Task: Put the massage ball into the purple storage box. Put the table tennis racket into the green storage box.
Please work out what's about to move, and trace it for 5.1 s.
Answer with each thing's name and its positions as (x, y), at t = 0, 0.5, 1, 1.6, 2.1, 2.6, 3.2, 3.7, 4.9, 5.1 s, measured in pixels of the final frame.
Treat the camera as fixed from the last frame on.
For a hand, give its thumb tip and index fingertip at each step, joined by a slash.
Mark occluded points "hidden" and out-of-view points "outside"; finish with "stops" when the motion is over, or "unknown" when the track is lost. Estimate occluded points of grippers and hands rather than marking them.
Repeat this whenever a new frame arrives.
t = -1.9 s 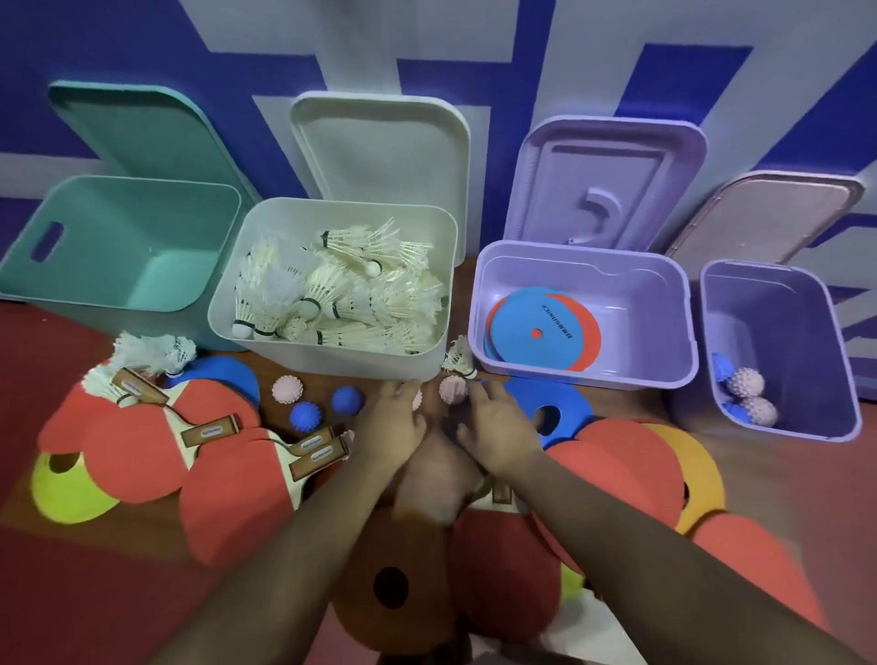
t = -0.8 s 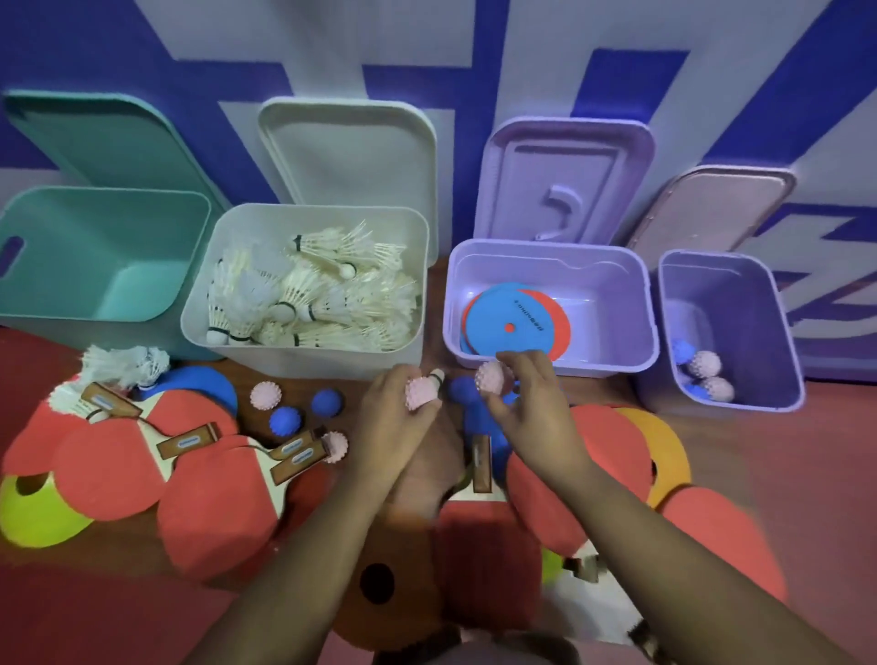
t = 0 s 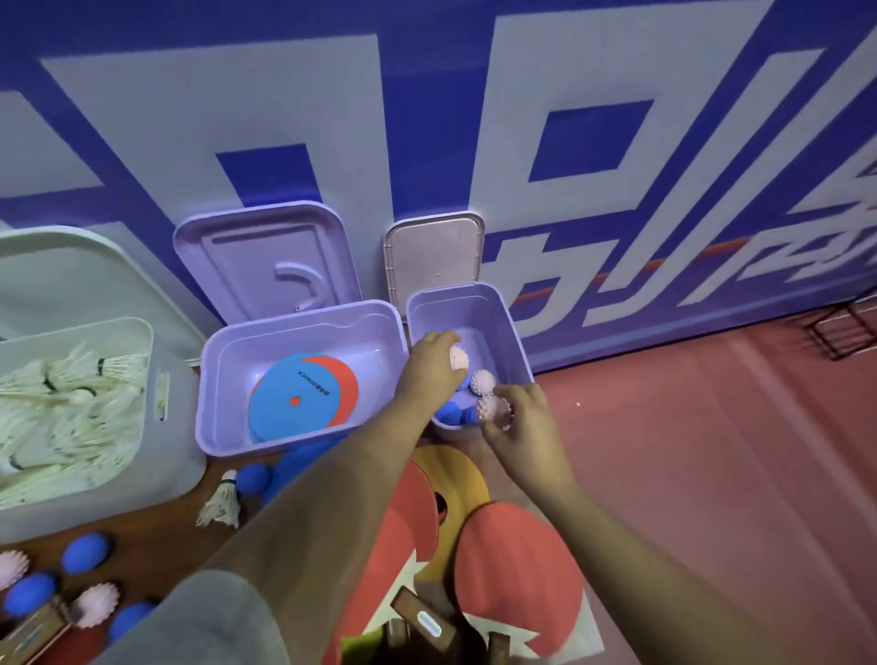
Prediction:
pink spiky massage ball: (456, 358) (440, 391) hidden hidden hidden hidden hidden hidden hidden hidden
pink spiky massage ball: (493, 409) (459, 392) hidden hidden hidden hidden hidden hidden hidden hidden
blue spiky massage ball: (30, 595) (30, 595) (30, 595) (49, 583) (52, 572) (138, 493) (447, 378) (441, 387) stops
blue spiky massage ball: (132, 621) (132, 621) (132, 621) (129, 625) (150, 602) (295, 475) (495, 386) stops
red table tennis racket: (518, 579) (518, 579) (518, 579) (518, 579) (518, 579) (518, 579) (518, 579) (518, 579) (512, 563) (447, 546)
left hand: (459, 371)/(456, 338) (338, 440)/(339, 424) (71, 636)/(78, 614) (15, 604)/(39, 565) (16, 593)/(26, 559) (107, 526)/(106, 490) (448, 399)/(446, 369) (426, 413)/(430, 404) (479, 528)/(482, 525) (411, 531)/(424, 512)
right hand: (487, 420)/(491, 394) (448, 391)/(453, 365) (210, 578)/(219, 546) (92, 661)/(116, 600) (110, 632)/(128, 578) (248, 523)/(271, 476) (486, 405)/(501, 392) (487, 423)/(491, 408) (553, 573)/(559, 599) (494, 549)/(496, 564)

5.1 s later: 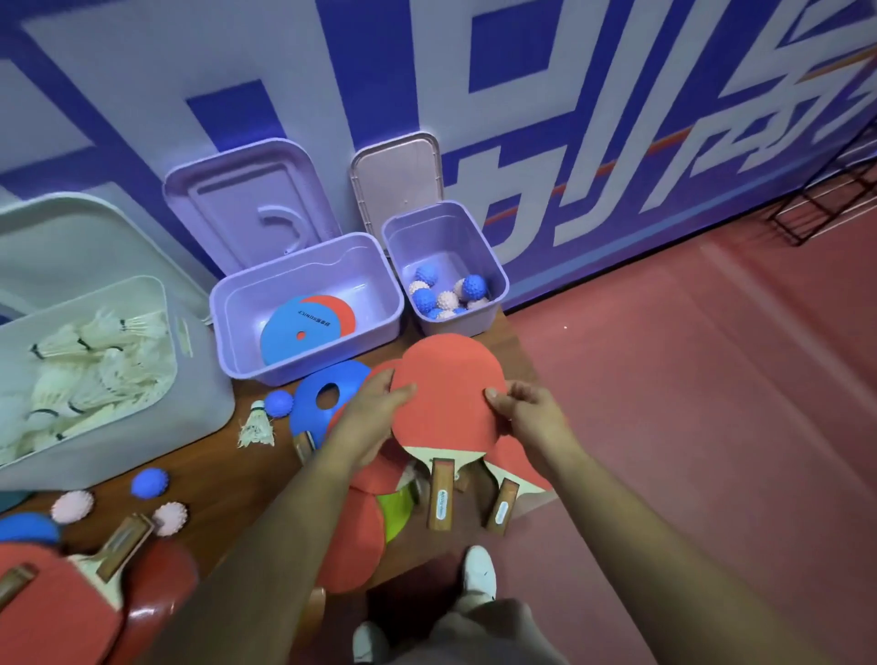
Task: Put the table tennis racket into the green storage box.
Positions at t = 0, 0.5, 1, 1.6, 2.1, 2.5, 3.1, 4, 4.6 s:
red table tennis racket: (447, 398) (297, 441) (265, 451) (122, 500) outside outside outside outside hidden
red table tennis racket: (373, 459) (378, 445) (368, 450) (186, 452) (33, 481) outside outside outside outside
left hand: (414, 388)/(422, 374) (259, 446)/(262, 427) (229, 458)/(232, 443) (107, 486)/(122, 467) outside outside outside outside outside
right hand: (484, 391)/(488, 405) (401, 433)/(436, 414) (388, 439)/(409, 446) (216, 459)/(229, 474) (76, 465)/(116, 456) outside outside outside outside

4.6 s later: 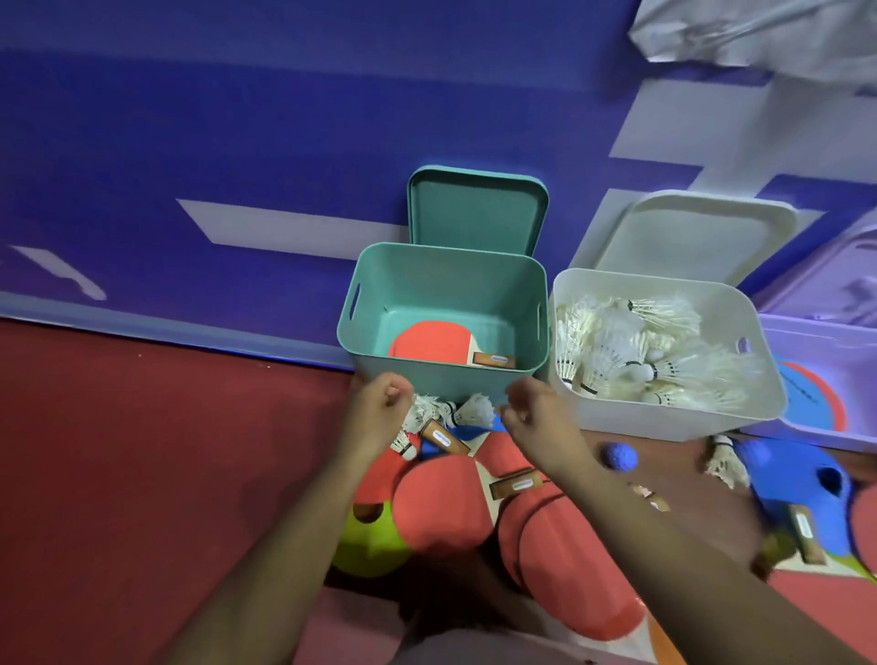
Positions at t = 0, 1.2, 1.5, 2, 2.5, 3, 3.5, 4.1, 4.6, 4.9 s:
bunch of white shuttlecocks: (436, 415) (424, 420) (447, 458) (392, 433) (355, 422) (391, 412) (427, 398) (670, 353) (670, 333) (665, 331)
left hand: (403, 398)/(412, 395) (406, 442)/(396, 422) (450, 493)/(435, 444) (388, 473)/(374, 427) (344, 450)/(346, 415) (371, 443)/(376, 402) (423, 424)/(432, 377) (654, 374)/(655, 327) (657, 341)/(654, 319) (645, 325)/(645, 302)
right hand: (507, 410)/(508, 399) (498, 418)/(502, 422) (476, 461)/(483, 464) (448, 425)/(452, 422) (428, 416)/(437, 417) (424, 407)/(421, 403) (448, 370)/(454, 415) (706, 347)/(721, 329) (693, 342)/(725, 315) (707, 340)/(743, 311)

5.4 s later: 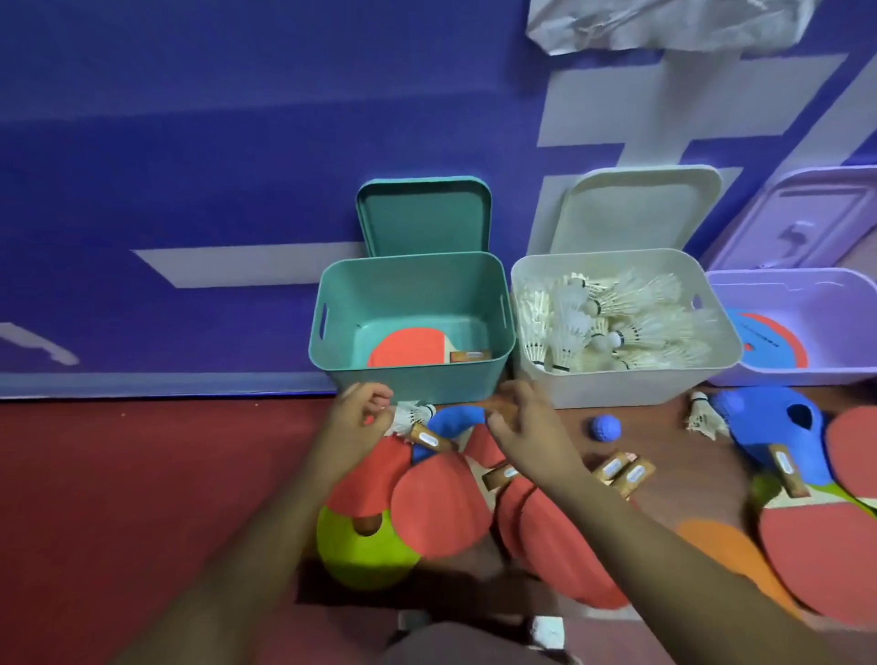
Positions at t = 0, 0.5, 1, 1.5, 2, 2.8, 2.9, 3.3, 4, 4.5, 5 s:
white shuttlecock: (391, 420) (388, 415) (383, 412) (346, 436) (355, 433) (451, 400) (480, 391) (628, 335) (619, 311) hidden hidden
white shuttlecock: (414, 414) (398, 416) (391, 415) (395, 432) (363, 404) (455, 377) (488, 371) (667, 323) (638, 294) hidden hidden
left hand: (388, 412)/(392, 401) (385, 424)/(383, 410) (379, 419)/(378, 408) (335, 434)/(339, 423) (348, 440)/(345, 436) (446, 406)/(446, 386) (476, 397)/(474, 376) (624, 345)/(617, 319) (609, 315)/(608, 297) (573, 403)/(582, 398) (537, 426)/(527, 413)
right hand: (490, 417)/(498, 396) (410, 418)/(425, 420) (421, 411)/(422, 420) (402, 426)/(412, 416) (388, 395)/(386, 397) (474, 351)/(472, 370) (496, 340)/(498, 380) (683, 297)/(670, 322) (645, 314)/(638, 284) (657, 406)/(655, 392) (598, 438)/(594, 421)

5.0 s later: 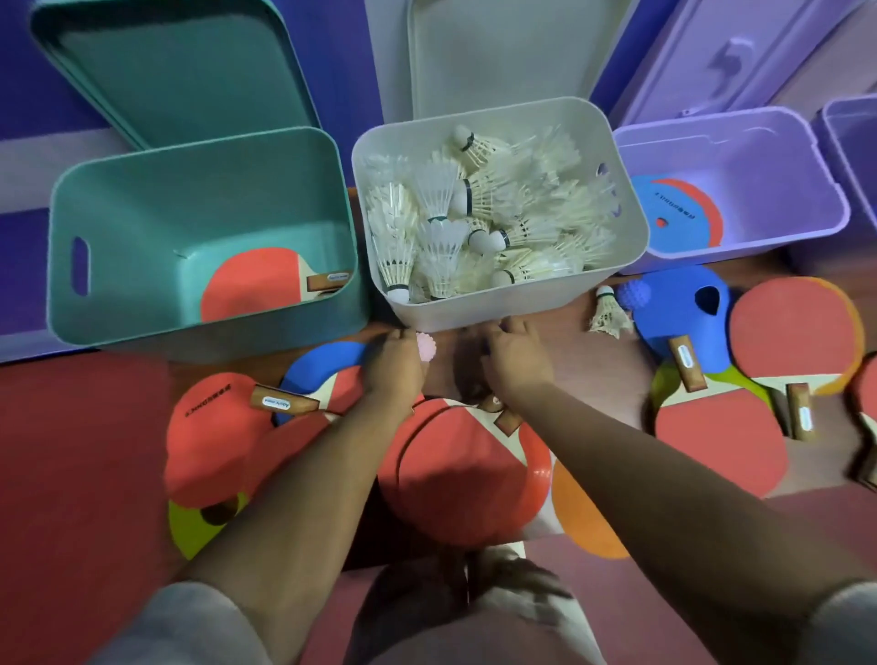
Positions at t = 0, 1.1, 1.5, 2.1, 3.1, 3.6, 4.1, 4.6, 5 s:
pink spiky massage ball: (423, 347) (756, 209) outside outside hidden hidden hidden hidden hidden
blue spiky massage ball: hidden (843, 242) outside outside (873, 222) stops
blue spiky massage ball: (634, 295) (634, 295) (634, 295) (634, 295) (615, 298) (611, 305) (839, 214) outside outside
white shuttlecock: (610, 313) (610, 313) (610, 313) (610, 313) (616, 302) (607, 316) outside outside (722, 241)
left hand: (422, 356)/(411, 341) (771, 242)/(761, 194) outside outside (632, 321)/(621, 294) (626, 330)/(613, 311) outside outside (721, 266)/(707, 233)
right hand: (491, 360)/(488, 339) (858, 267)/outside outside outside (666, 308)/(644, 275) (654, 303)/(650, 296) outside outside (737, 248)/(734, 224)

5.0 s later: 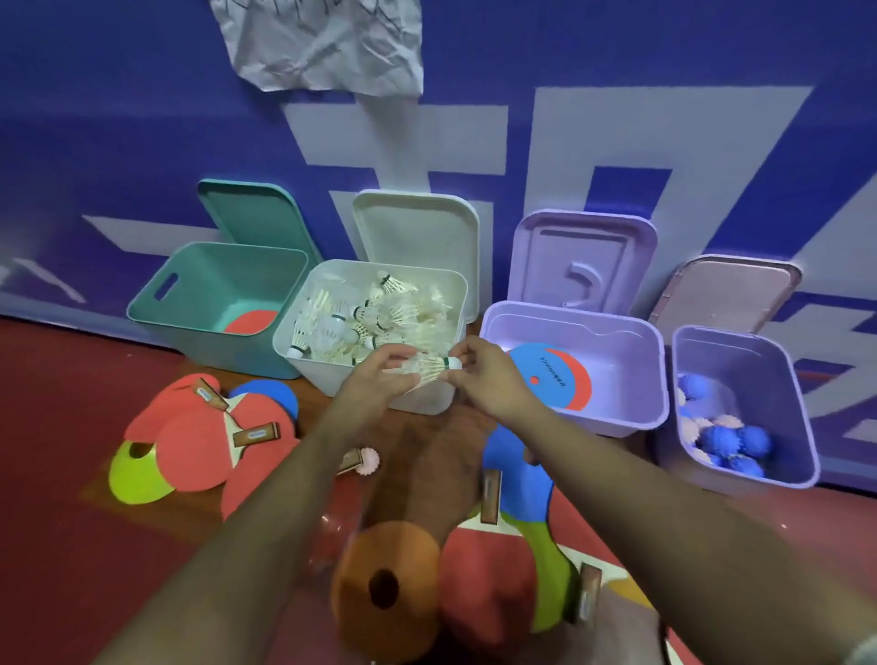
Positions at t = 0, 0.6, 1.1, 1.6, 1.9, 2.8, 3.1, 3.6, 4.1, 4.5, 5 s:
white shuttlecock: (429, 366) (358, 348) hidden hidden hidden hidden hidden hidden hidden hidden hidden
red table tennis racket: (260, 480) (260, 480) (267, 488) (227, 427) (182, 388) (161, 431) (121, 438) (115, 425) (88, 311) (130, 285) (193, 316)
red table tennis racket: hidden hidden hidden (194, 479) (194, 479) (247, 457) (216, 416) (146, 392) (110, 286) (137, 260) (206, 295)
left hand: (416, 379)/(418, 357) (313, 378)/(319, 366) (278, 498)/(280, 449) (225, 427)/(225, 430) (189, 410)/(202, 396) (138, 440)/(131, 431) (101, 442)/(83, 435) (116, 408)/(123, 396) (104, 310)/(101, 304) (151, 275)/(154, 270) (212, 316)/(214, 312)
right hand: (442, 376)/(451, 361) (384, 390)/(384, 385) (329, 460)/(341, 449) (328, 424)/(331, 420) (286, 421)/(282, 423) (304, 454)/(310, 451) (287, 428)/(295, 433) (211, 417)/(232, 414) (172, 324)/(196, 291) (188, 287)/(217, 257) (237, 324)/(263, 292)

